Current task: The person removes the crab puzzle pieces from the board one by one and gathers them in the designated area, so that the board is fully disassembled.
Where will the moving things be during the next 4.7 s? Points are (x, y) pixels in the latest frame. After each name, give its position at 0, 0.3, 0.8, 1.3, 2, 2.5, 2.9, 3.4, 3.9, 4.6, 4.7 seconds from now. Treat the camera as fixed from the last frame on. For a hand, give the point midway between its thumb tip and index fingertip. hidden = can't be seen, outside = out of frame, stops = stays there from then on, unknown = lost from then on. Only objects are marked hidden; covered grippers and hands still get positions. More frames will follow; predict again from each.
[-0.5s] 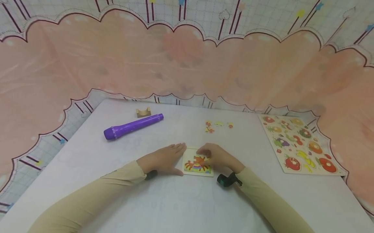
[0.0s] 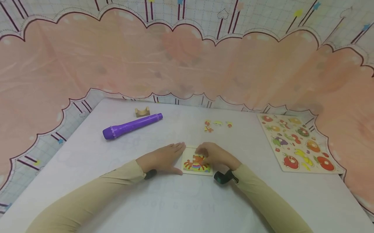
crab puzzle piece with orange face: (198, 160) (198, 159) (198, 159) (198, 158) (198, 159) (198, 158) (198, 157) (205, 149) (222, 132) (218, 130) (218, 130)
right hand: (194, 159) (194, 158) (194, 158) (195, 158) (194, 158) (194, 158) (195, 156) (201, 148) (218, 133) (216, 129) (216, 129)

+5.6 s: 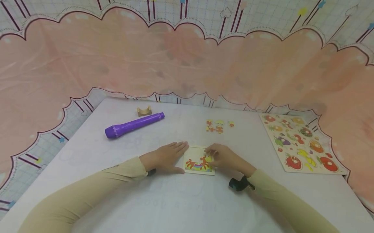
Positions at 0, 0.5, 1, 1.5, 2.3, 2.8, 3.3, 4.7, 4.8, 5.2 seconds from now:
crab puzzle piece with right claw arm: (207, 159) (207, 159) (208, 159) (207, 160) (206, 159) (205, 159) (205, 158) (232, 138) (234, 135) (235, 129)
right hand: (203, 158) (203, 160) (202, 161) (202, 162) (201, 161) (201, 159) (200, 159) (229, 138) (231, 135) (233, 130)

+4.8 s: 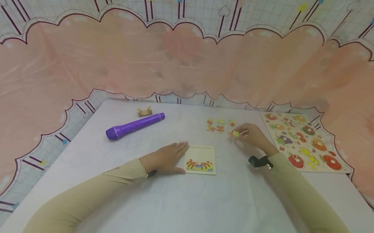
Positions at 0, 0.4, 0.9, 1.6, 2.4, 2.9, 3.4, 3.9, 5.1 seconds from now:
right hand: (232, 135) (233, 129) (228, 129) (230, 130) (226, 134) (204, 151) (190, 163) (189, 165) (187, 165)

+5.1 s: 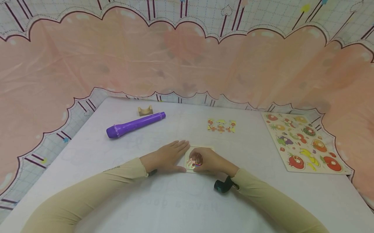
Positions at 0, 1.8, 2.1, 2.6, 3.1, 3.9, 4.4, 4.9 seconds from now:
crab puzzle piece with left legs: (192, 162) (212, 134) stops
right hand: (188, 164) (209, 135) (210, 135) (210, 137) (209, 143) (199, 165) stops

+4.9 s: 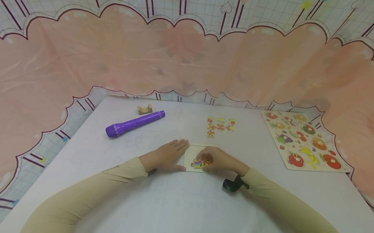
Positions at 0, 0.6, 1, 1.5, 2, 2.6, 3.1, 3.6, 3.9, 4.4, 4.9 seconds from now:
crab puzzle piece with striped belly: (198, 164) (197, 164) (203, 160) (221, 143) (223, 136) stops
right hand: (196, 164) (195, 163) (201, 160) (220, 144) (221, 137) (219, 135) (218, 137) (208, 157) (205, 162) (202, 166) (202, 167)

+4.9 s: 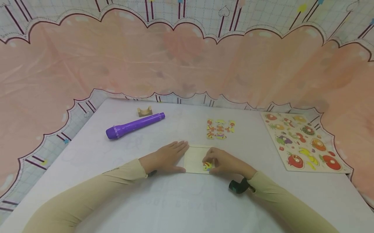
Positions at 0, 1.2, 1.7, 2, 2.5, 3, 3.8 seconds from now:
crab puzzle piece with right legs: (207, 166) (206, 165) (222, 149) (231, 139) stops
right hand: (202, 168) (202, 164) (219, 148) (228, 140) stops

